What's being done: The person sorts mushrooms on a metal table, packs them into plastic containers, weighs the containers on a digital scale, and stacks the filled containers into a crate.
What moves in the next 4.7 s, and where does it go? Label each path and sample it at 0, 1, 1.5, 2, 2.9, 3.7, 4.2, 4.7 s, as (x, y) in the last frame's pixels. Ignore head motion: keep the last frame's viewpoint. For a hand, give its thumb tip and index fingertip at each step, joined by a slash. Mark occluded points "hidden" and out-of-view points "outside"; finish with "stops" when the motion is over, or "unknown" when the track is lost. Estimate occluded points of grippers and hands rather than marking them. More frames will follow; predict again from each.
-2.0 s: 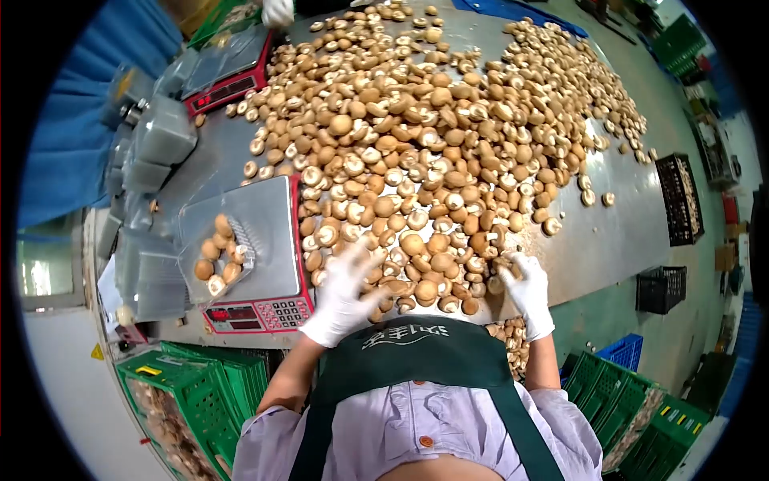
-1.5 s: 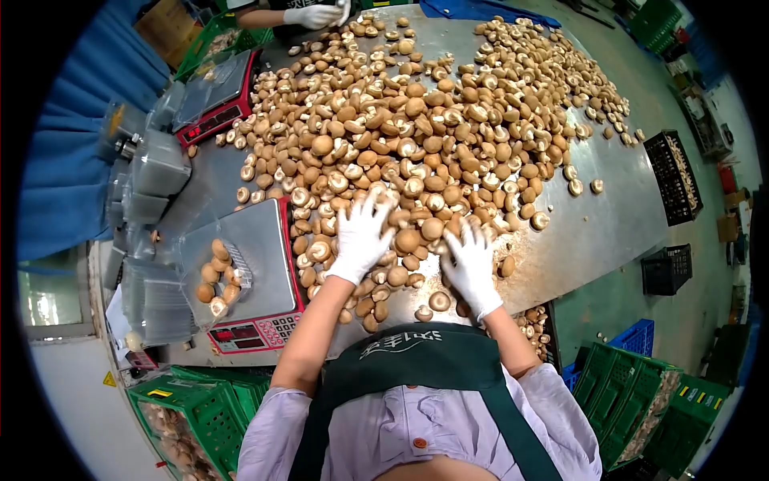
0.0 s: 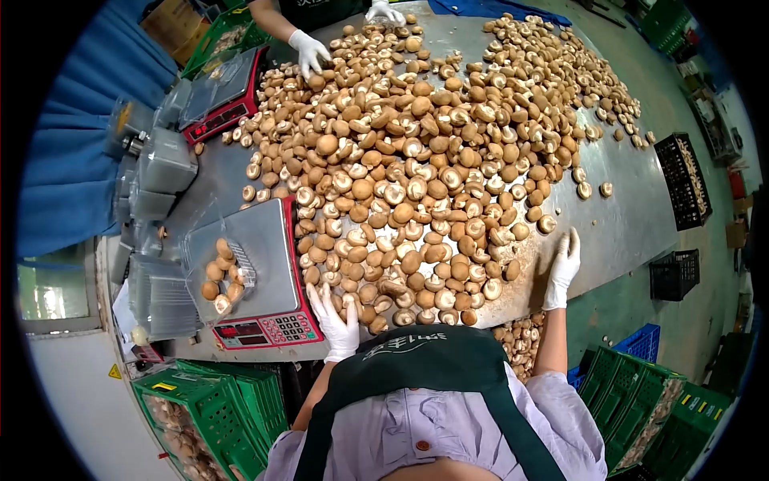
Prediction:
left hand: (355, 300)/(325, 282) (386, 254)/(357, 233) (399, 256)/(371, 232) (393, 258)/(367, 230) (371, 256)/(359, 232) (379, 267)/(389, 257) (382, 270)/(388, 238) (364, 246)/(386, 243)
right hand: (564, 234)/(569, 227) (477, 165)/(467, 158) (421, 179)/(410, 170) (476, 186)/(470, 168) (409, 196)/(407, 174) (409, 185)/(417, 163) (389, 235)/(392, 214) (432, 159)/(439, 140)

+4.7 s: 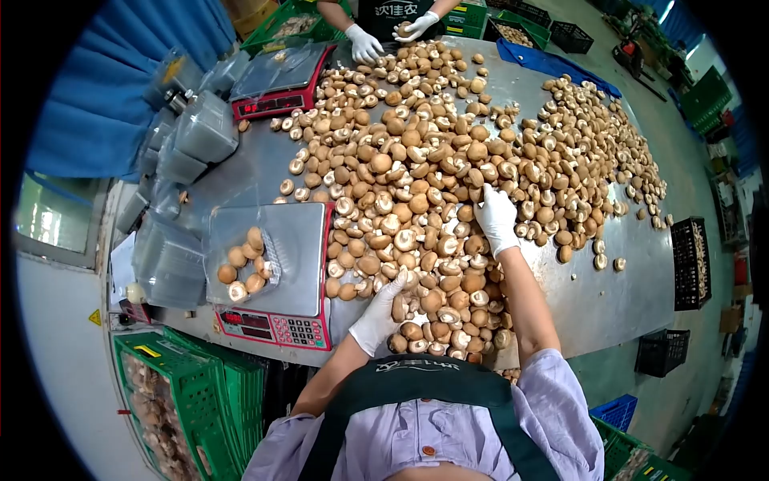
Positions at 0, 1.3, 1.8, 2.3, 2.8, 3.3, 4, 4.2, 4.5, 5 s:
handful of brown mushrooms: (405, 303) (400, 314) (399, 303) (397, 305) (400, 312) (390, 304) (235, 280) (241, 266) stops
left hand: (402, 274)/(421, 275) (391, 289)/(417, 289) (374, 271)/(408, 267) (374, 280)/(405, 276) (389, 293)/(408, 286) (372, 289)/(393, 272) (231, 278)/(219, 252) (237, 272)/(213, 247) (252, 278)/(242, 266) (264, 269)/(254, 261)
right hand: (475, 204)/(486, 188) (384, 234)/(383, 212) (410, 281)/(400, 254) (423, 195)/(425, 177) (417, 218)/(427, 199) (401, 253)/(400, 227) (443, 274)/(438, 260) (447, 275)/(442, 262) (449, 279)/(445, 266) (446, 281)/(441, 269)

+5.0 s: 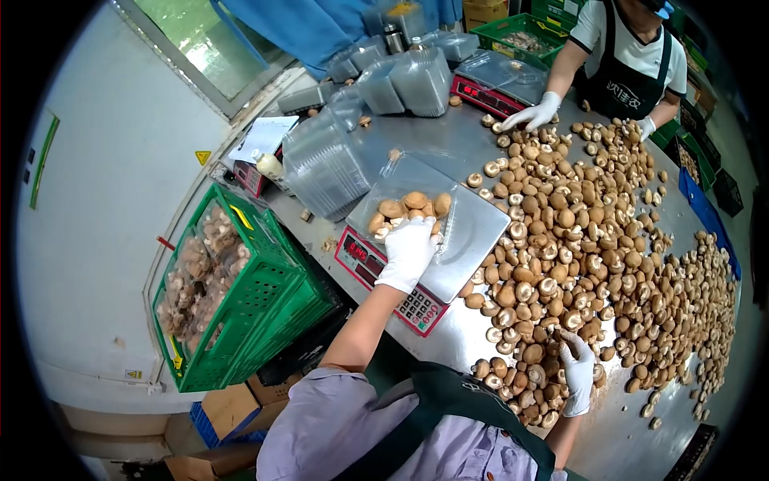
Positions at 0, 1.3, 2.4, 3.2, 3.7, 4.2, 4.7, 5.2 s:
handful of brown mushrooms: hidden hidden hidden (525, 367) (506, 379) (508, 386) (510, 381) (510, 377)
left hand: (434, 235)/(428, 222) (534, 358)/(553, 335) (517, 371)/(538, 351) (549, 373)/(557, 366) (532, 400)/(550, 387) (547, 386)/(557, 385) (548, 376)/(550, 376) (543, 369)/(547, 371)
right hand: (561, 346)/(563, 334) (591, 473)/(597, 466) (585, 421)/(587, 413) (595, 414)/(596, 398) (635, 384)/(641, 381) (638, 368)/(639, 368) (634, 342)/(651, 342) (611, 356)/(621, 347)

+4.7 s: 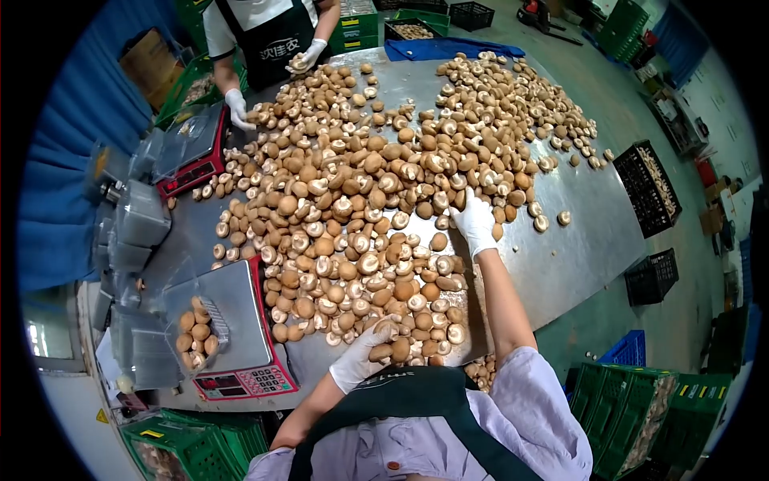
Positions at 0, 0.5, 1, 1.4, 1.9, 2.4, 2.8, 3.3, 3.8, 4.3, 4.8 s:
handful of brown mushrooms: (389, 346) (388, 343) (385, 341) (393, 330) (361, 313) (197, 318) (194, 331) stops
left hand: (386, 327)/(395, 321) (381, 326)/(392, 319) (377, 321)/(390, 317) (387, 316)/(393, 294) (335, 307)/(348, 293) (193, 337)/(170, 323) (189, 351)/(166, 335) (353, 360)/(326, 332) (336, 345)/(324, 327) (211, 373)/(202, 366) (168, 345)/(152, 328)
right hand: (451, 208)/(468, 189) (434, 246)/(439, 227) (447, 197)/(457, 195) (427, 273)/(427, 257) (407, 281)/(406, 269) (405, 276)/(403, 261) (406, 276)/(405, 260) (408, 275)/(406, 257) (415, 280)/(416, 259) (349, 301)/(344, 280) (253, 292)/(245, 274)

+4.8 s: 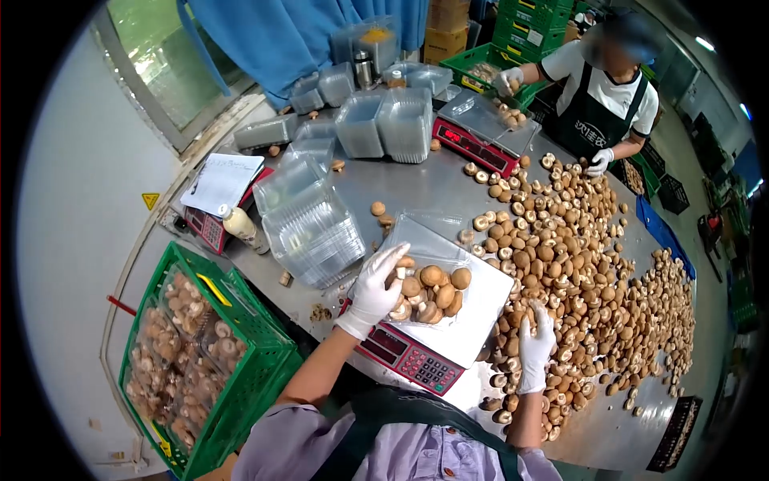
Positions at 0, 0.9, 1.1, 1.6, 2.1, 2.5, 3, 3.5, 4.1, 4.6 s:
clear plastic clamshell container: (427, 289) (423, 285) (425, 291) (426, 293) (419, 337) (411, 337) (284, 360) (201, 355) (196, 344) hidden
left hand: (402, 279)/(408, 252) (357, 259)/(365, 239) (378, 306)/(372, 279) (381, 313)/(380, 309) (385, 328)/(375, 306) (355, 326)/(364, 293) (255, 355)/(258, 332) (191, 341)/(176, 332) (249, 293)/(239, 276) (307, 238)/(312, 230)
right hand: (526, 319)/(534, 303) (489, 285)/(487, 276) (470, 323)/(478, 306) (467, 327)/(468, 323) (464, 338)/(466, 328) (447, 352)/(450, 336) (374, 378)/(376, 376) (392, 374)/(392, 373) (407, 370)/(408, 365) (448, 389)/(450, 384)

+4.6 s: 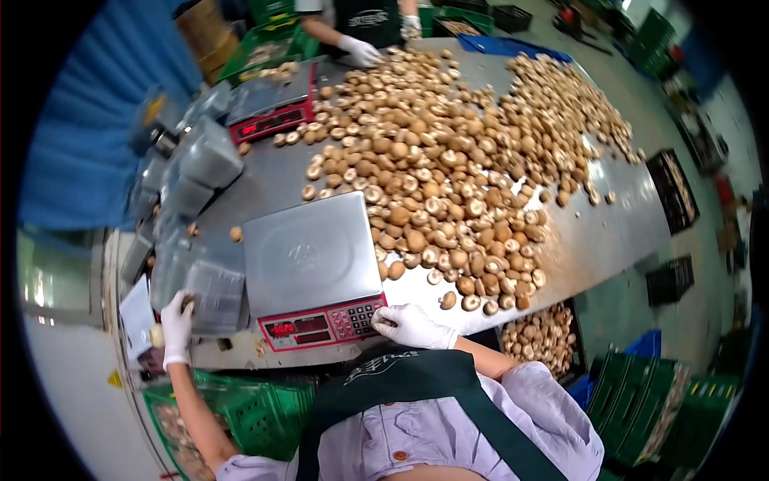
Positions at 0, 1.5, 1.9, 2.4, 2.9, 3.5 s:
clear plastic clamshell container: (202, 292) (191, 280) (254, 223) (368, 248) (407, 256) (407, 256)
left hand: (190, 304)/(188, 296) (154, 293)/(153, 283) (238, 262)/(242, 246) (346, 270)/(355, 241) (478, 319)/(480, 275) (480, 313)/(480, 273)
right hand: (377, 325)/(377, 320) (434, 311)/(433, 309) (461, 312)/(458, 310) (517, 328)/(514, 328) (516, 362)/(514, 364) (537, 366)/(544, 373)

